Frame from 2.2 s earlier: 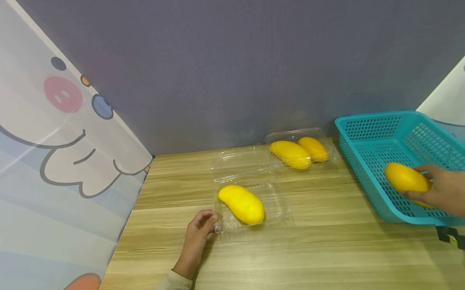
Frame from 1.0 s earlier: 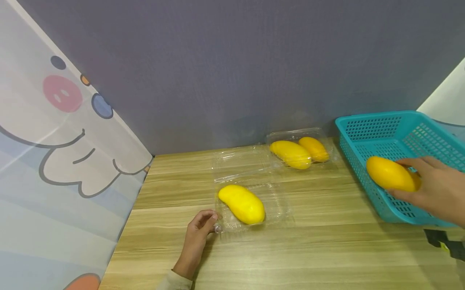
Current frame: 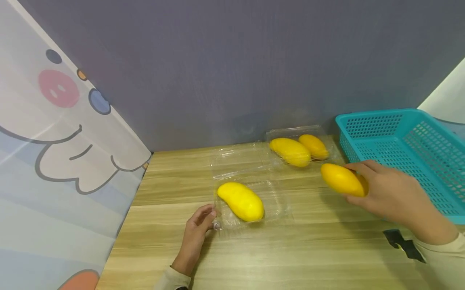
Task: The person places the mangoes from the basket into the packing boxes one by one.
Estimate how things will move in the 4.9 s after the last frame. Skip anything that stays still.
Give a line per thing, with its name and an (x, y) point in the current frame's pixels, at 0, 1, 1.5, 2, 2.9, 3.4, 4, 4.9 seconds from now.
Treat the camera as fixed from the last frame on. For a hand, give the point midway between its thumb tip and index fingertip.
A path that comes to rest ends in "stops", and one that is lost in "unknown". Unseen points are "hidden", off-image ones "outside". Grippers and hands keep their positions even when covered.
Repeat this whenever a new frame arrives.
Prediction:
small orange-yellow mango: (344, 180) (294, 186) (278, 192) (268, 192) (264, 191) (265, 192) (266, 195) (265, 198)
left hand: (213, 213) (213, 213) (213, 213) (213, 213) (213, 213) (214, 213) (214, 214) (206, 189)
right hand: (349, 184) (298, 189) (282, 194) (270, 194) (262, 191) (261, 193) (265, 196) (279, 174)

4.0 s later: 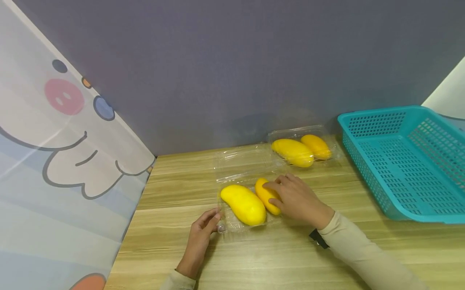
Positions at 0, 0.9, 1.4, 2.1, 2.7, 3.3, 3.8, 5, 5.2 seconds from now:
left hand: (218, 216) (210, 191) (214, 189) (212, 193) (203, 192) (205, 186) (207, 182) (201, 181) (200, 182)
right hand: (269, 197) (283, 175) (282, 175) (280, 179) (278, 183) (285, 203) (285, 212) (281, 212) (281, 213)

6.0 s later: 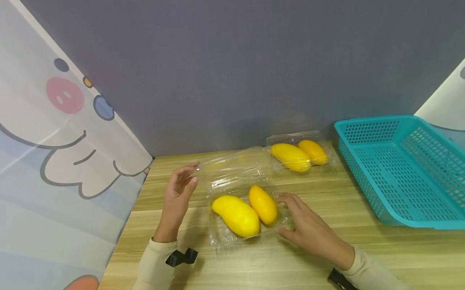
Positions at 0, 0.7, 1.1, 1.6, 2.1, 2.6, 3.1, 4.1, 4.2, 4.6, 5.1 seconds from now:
left hand: (192, 176) (195, 178) (201, 197) (208, 217) (201, 215) (209, 230) (212, 236) (212, 236) stops
right hand: (278, 220) (275, 216) (281, 207) (284, 199) (280, 207) (281, 213) (281, 213) (281, 215) (281, 214) (281, 215) (283, 222)

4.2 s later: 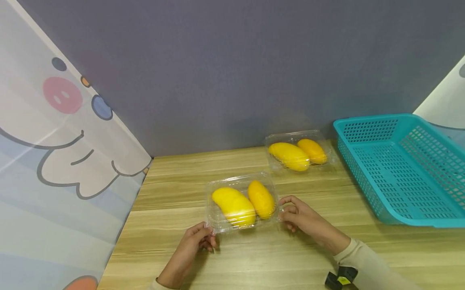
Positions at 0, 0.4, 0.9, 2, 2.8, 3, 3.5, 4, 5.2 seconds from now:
small orange-yellow mango: (262, 200) (262, 200) (262, 200) (262, 200) (262, 200) (262, 200) (262, 200) (257, 190) (252, 166)
clear plastic clamshell box: (243, 203) (243, 203) (243, 203) (242, 201) (242, 199) (241, 199) (241, 197) (239, 190) (235, 166)
left hand: (212, 237) (212, 237) (214, 239) (229, 216) (251, 219) (251, 221) (248, 218) (244, 209) (238, 178)
right hand: (280, 214) (280, 214) (282, 222) (281, 220) (280, 220) (280, 220) (280, 221) (277, 233) (278, 240)

